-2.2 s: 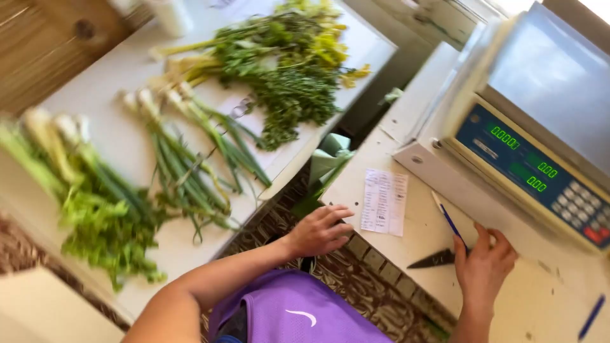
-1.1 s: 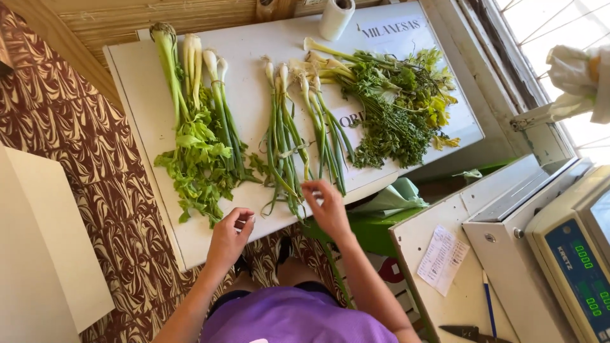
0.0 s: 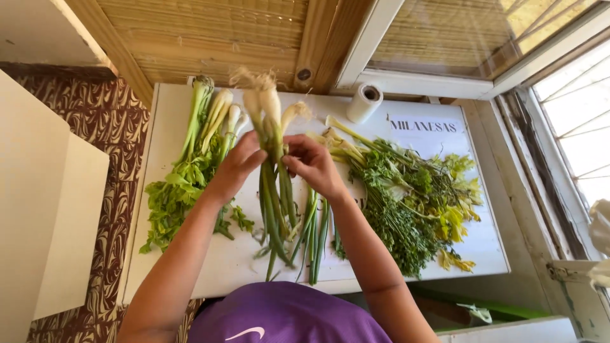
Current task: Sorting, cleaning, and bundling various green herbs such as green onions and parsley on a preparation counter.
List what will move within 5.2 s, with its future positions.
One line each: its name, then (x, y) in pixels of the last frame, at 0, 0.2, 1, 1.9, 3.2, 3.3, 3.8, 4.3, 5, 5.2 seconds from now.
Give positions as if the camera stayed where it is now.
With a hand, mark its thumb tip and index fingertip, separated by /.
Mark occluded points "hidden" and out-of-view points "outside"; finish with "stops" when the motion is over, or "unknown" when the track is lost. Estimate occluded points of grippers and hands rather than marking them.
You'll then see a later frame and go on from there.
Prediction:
bunch of green onions: (273, 162) (271, 160) (284, 154) (318, 175) (263, 187) (269, 192) (264, 192) (241, 195) (246, 211) (247, 210)
left hand: (261, 154)/(266, 132) (272, 140)/(283, 141) (263, 127)/(262, 125) (238, 128)/(239, 130) (277, 182)/(276, 171) (281, 178)/(277, 164) (288, 174)/(284, 170) (267, 188)/(262, 183) (271, 199)/(267, 199) (275, 199)/(271, 198)
right hand: (286, 159)/(281, 142) (294, 148)/(296, 131) (267, 162)/(270, 146) (326, 196)/(324, 179) (287, 176)/(285, 168) (296, 171)/(294, 166) (333, 138)/(331, 138) (329, 175)/(326, 169) (304, 177)/(307, 174) (295, 178)/(297, 179)

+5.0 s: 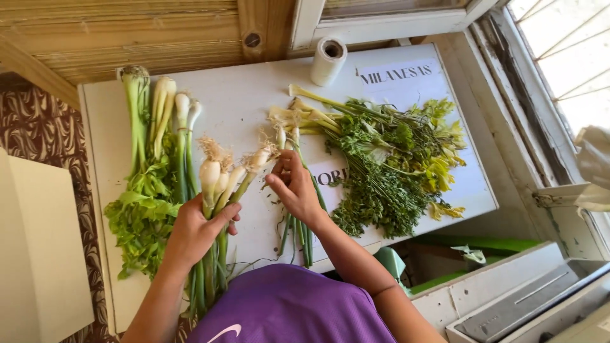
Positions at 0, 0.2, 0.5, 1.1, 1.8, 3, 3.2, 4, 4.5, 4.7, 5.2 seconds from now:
bunch of green onions: (213, 224) (215, 223) (212, 225) (117, 203) (175, 165) (225, 193) stops
single green onion: hidden hidden hidden hidden (211, 134) (295, 140) (306, 161) (369, 140) (225, 99) (211, 115) (190, 157)
left hand: (237, 207)/(235, 206) (242, 206)/(239, 203) (241, 206)/(239, 202) (116, 165)/(128, 153) (193, 141)/(189, 126) (281, 172)/(274, 166) (279, 224)/(269, 218) (362, 93)/(372, 75) (221, 94)/(233, 95) (209, 109)/(218, 112) (212, 152)/(186, 144)
right hand: (270, 173)/(274, 167) (261, 174)/(265, 174) (272, 163)/(270, 166) (403, 110)/(403, 118) (252, 162)/(250, 141) (277, 160)/(279, 137) (283, 213)/(281, 205) (345, 162)/(336, 159) (286, 180)/(273, 180) (271, 191)/(264, 194) (309, 178)/(303, 180)

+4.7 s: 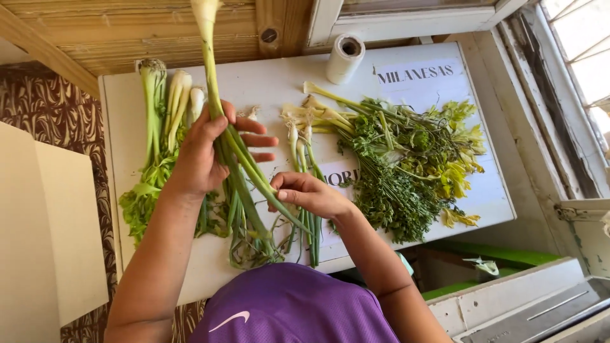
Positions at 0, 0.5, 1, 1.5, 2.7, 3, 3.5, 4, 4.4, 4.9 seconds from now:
bunch of green onions: (243, 205) (243, 205) (243, 205) (243, 205) (243, 205) (243, 205) (243, 205) (243, 205) (221, 204) (211, 216)
single green onion: (221, 119) (169, 184) (68, 161) (47, 187) (144, 175) (88, 173) (142, 172) (262, 127) (253, 143) (253, 143)
single green onion: hidden hidden hidden hidden hidden hidden (283, 155) (379, 144) (468, 169) (523, 168)
left hand: (220, 113)/(229, 116) (221, 156)/(197, 146) (146, 125)/(112, 115) (119, 138)/(97, 132) (196, 160)/(206, 151) (141, 164)/(150, 143) (199, 168)/(200, 147) (275, 122)/(256, 106) (253, 181)/(235, 171) (225, 207)/(223, 184)
right hand: (279, 195)/(272, 197) (317, 183)/(312, 185) (405, 119)/(401, 130) (256, 209)/(261, 209) (273, 176)/(262, 175) (244, 157)/(254, 147) (279, 149)/(274, 135) (391, 129)/(389, 100) (497, 160)/(518, 129) (600, 193)/(605, 170)

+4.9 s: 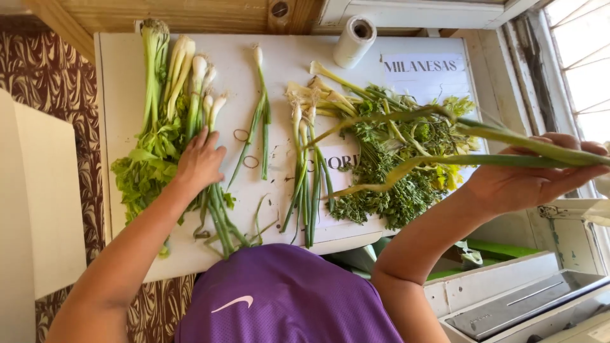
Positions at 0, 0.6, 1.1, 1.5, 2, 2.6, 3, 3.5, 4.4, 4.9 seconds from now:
bunch of green onions: (212, 181) (211, 194) stops
single green onion: (524, 152) (320, 101) (173, 78) (99, 72) (113, 64) (41, 79) outside (148, 70) (67, 22) (260, 89)
left hand: (221, 178)/(219, 155) (333, 125)/(338, 95) (181, 67)/(188, 67) (109, 58)/(123, 61) (119, 57)/(131, 52) (29, 75)/(57, 67) outside (176, 69)/(186, 57) (113, 22)/(132, 26) (272, 95)/(265, 84)
right hand: (595, 178)/(603, 156) (327, 75)/(333, 41) (283, 162)/(280, 176) (423, 96)/(410, 99) (280, 145)/(275, 155) (260, 181)/(263, 184) (405, 115)/(404, 106) (260, 126)/(248, 114) (457, 136)/(430, 140) (383, 121)/(390, 110)

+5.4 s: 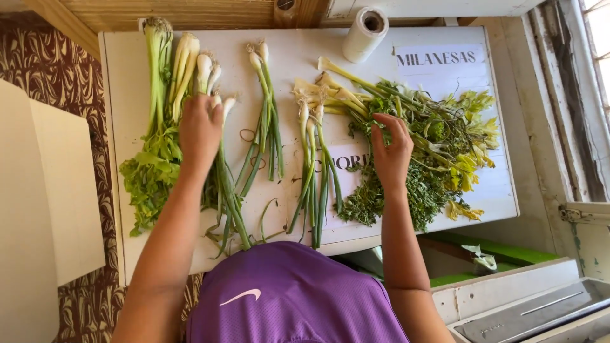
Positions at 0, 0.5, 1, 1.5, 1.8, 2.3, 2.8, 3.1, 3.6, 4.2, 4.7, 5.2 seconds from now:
bunch of green onions: (221, 167) (191, 180) (154, 186) (224, 159) (272, 160) (270, 182) (309, 164) (339, 174) (316, 177) (171, 120) (181, 133) outside
left hand: (226, 108)/(215, 102) (219, 142)/(204, 141) (196, 100)/(204, 90) (247, 135)/(243, 122) (278, 154)/(274, 137) (226, 188)/(223, 173) (257, 138)/(259, 126) (312, 170)/(310, 153) (297, 147)/(292, 133) (207, 86)/(187, 81) (234, 103)/(213, 93) (127, 60)/(101, 54)
right hand: (373, 126)/(374, 116) (285, 152)/(281, 144) (240, 150)/(238, 125) (327, 140)/(314, 144) (302, 137)/(294, 113) (396, 162)/(391, 162) (414, 124)/(425, 113) (318, 112)/(340, 82) (325, 89)/(322, 100) (305, 146)/(290, 146) (303, 160)/(296, 142) (429, 158)/(416, 157)

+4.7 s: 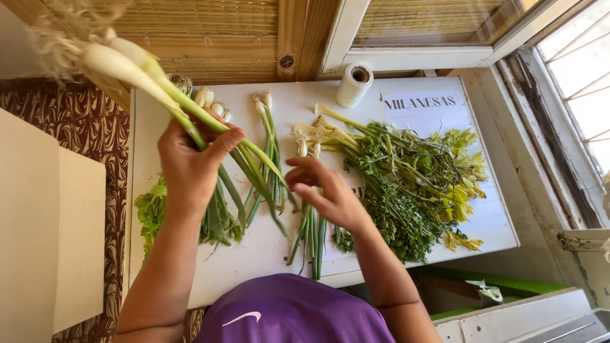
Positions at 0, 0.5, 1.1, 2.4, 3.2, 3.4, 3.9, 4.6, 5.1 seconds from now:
bunch of green onions: (202, 129) (123, 113) (152, 123) (118, 108) (73, 109) (149, 116) (264, 160) (199, 107) (129, 98)
left hand: (238, 132)/(222, 126) (159, 102)/(139, 98) (169, 115)/(155, 107) (144, 86)/(114, 91) (68, 81)/(41, 85) (180, 105)/(171, 105) (281, 143)/(267, 137) (205, 95)/(199, 74) (132, 88)/(120, 78)
right hand: (297, 181)/(291, 166) (409, 179)/(398, 179) (302, 173)/(296, 160) (269, 183)/(261, 174) (433, 152)/(428, 151) (430, 159)/(427, 154) (404, 148)/(406, 141) (268, 195)/(260, 187) (415, 143)/(404, 141)

